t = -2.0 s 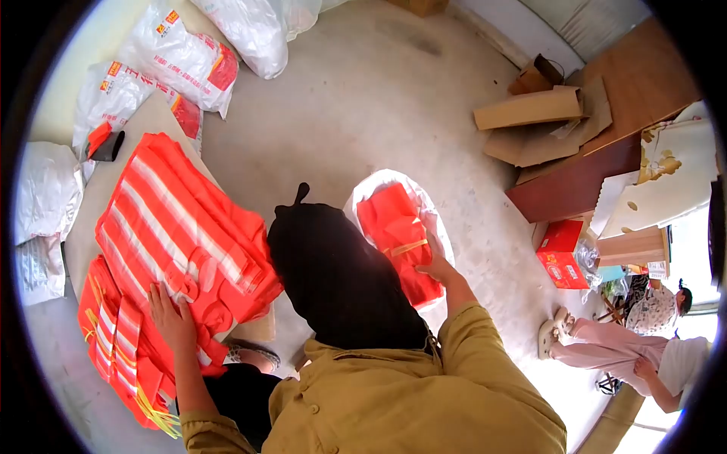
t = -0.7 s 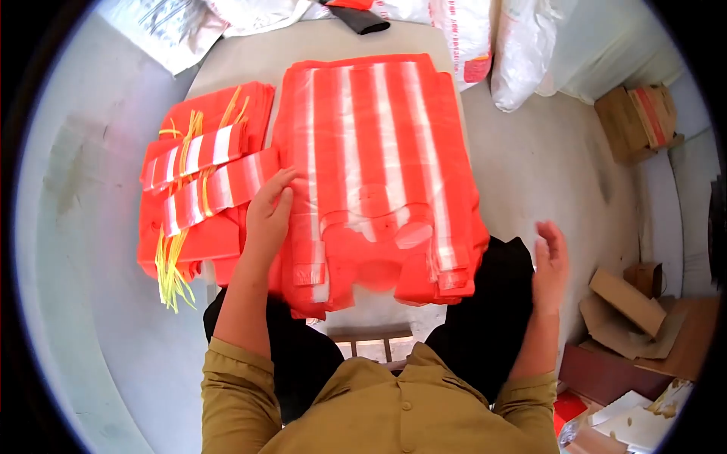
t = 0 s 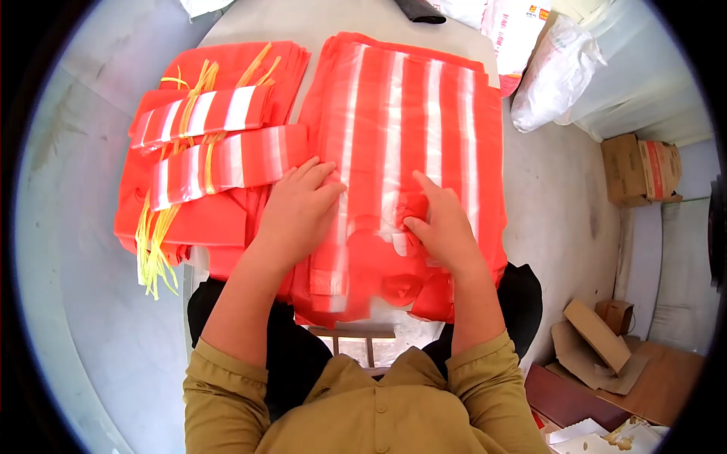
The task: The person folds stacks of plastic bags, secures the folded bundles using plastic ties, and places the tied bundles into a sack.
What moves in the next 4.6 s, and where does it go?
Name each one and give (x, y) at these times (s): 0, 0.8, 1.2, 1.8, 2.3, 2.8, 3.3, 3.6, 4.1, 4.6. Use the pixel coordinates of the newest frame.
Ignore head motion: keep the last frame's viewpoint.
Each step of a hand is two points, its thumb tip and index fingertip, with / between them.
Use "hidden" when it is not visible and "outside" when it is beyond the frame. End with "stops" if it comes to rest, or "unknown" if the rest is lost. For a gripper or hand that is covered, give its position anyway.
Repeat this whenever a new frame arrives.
left hand: (328, 200)/(339, 182) (313, 165)/(322, 157) (349, 224)/(355, 209) (310, 249)/(316, 257) (308, 213)/(317, 272) (370, 170)/(392, 191) (380, 202)/(388, 195) (387, 213)/(393, 210) (385, 209)/(393, 202) (386, 206)/(396, 198)
right hand: (416, 217)/(417, 178) (431, 198)/(428, 193) (430, 206)/(427, 199) (416, 245)/(411, 238) (407, 257)/(399, 247) (411, 261)/(399, 249) (414, 259)/(404, 244) (412, 253)/(402, 242) (413, 245)/(409, 236) (415, 246)/(408, 237)

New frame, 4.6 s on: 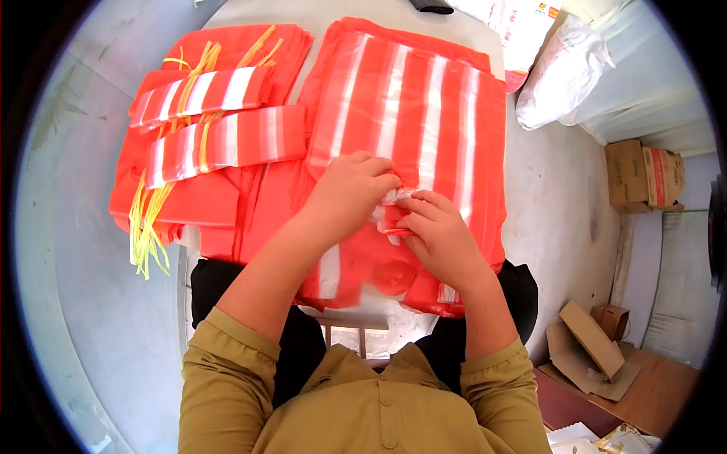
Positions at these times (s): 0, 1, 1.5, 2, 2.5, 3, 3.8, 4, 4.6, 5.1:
red and white striped plastic bag: (404, 127) (406, 134) (414, 147) (416, 145) (419, 142) (421, 147) (412, 127) stops
left hand: (382, 190)/(392, 182) (386, 206)/(383, 200) (391, 199)/(384, 191) (390, 184)/(379, 189) (389, 181)/(379, 188) (395, 194)/(392, 190) (388, 206)/(390, 200) (390, 211)/(396, 204) (389, 224)/(398, 214) (383, 230)/(398, 220)
right hand: (409, 233)/(403, 224) (409, 210)/(409, 201) (493, 226)/(495, 204) (489, 223)/(492, 197) (488, 209)/(493, 183) (492, 264)/(476, 248) (471, 201)/(464, 195) (464, 192)/(459, 182) (435, 196)/(426, 192) (422, 187)/(413, 174)

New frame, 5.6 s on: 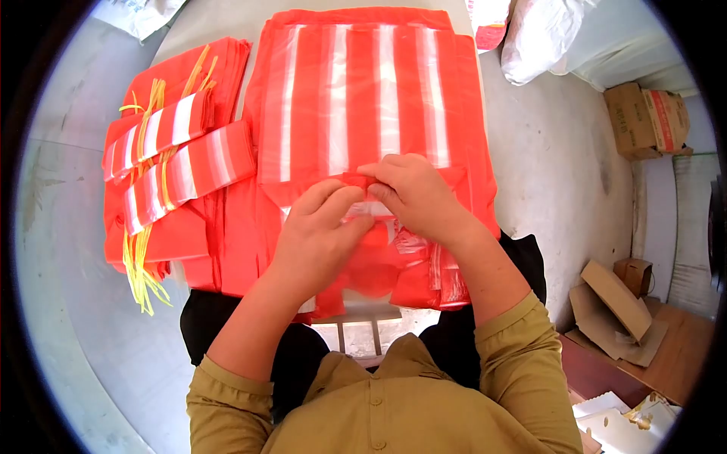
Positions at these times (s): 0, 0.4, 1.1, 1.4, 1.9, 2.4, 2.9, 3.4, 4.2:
red and white striped plastic bag: (361, 117) (362, 115) (362, 115) (362, 114) (359, 108) (357, 113) (352, 162) stops
left hand: (356, 229)/(365, 217) (354, 209)/(363, 195) (356, 199)/(358, 181) (337, 210)/(355, 182) (324, 200)/(342, 172) (286, 205)/(296, 186) (294, 229)/(285, 231) (290, 216)/(284, 218) (285, 255)/(269, 217)
right hand: (373, 185)/(364, 169) (375, 187)/(364, 172) (387, 216)/(374, 198) (389, 211)/(372, 189) (394, 200)/(374, 177) (412, 196)/(392, 179) (401, 206)/(416, 207) (447, 198)/(443, 179) (448, 208)/(445, 194)

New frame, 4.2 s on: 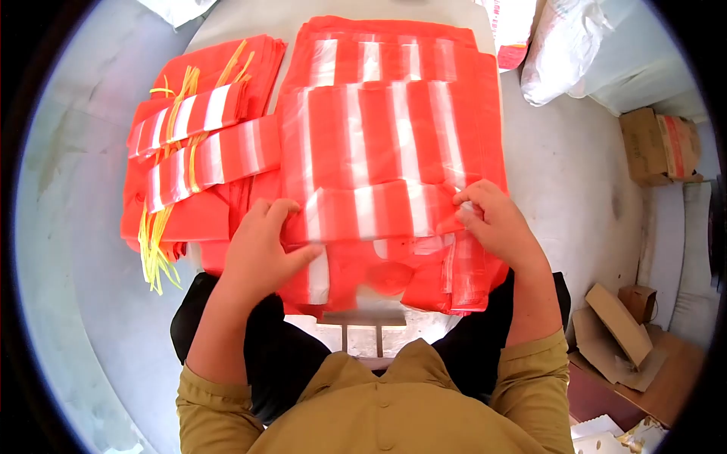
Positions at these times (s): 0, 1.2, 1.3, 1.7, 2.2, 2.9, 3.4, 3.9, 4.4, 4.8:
red and white striped plastic bag: (377, 162) (381, 155) (382, 155) (391, 187) (393, 182) (382, 179) (389, 177) (388, 174) (386, 173) (395, 213)
left hand: (306, 245)/(295, 207) (304, 232)/(320, 200) (302, 229)/(318, 201) (311, 230)/(310, 221) (302, 203)/(297, 203) (303, 222)/(291, 189) (355, 240)/(366, 201) (341, 234)/(354, 186) (319, 226)/(344, 184) (318, 231)/(335, 217)
right hand: (464, 215)/(462, 202) (478, 210)/(460, 187) (478, 210)/(462, 191) (487, 198)/(487, 196) (480, 180)/(480, 158) (481, 177)/(480, 165) (421, 215)/(415, 179) (433, 225)/(415, 181) (446, 211)/(423, 174) (490, 229)/(477, 209)

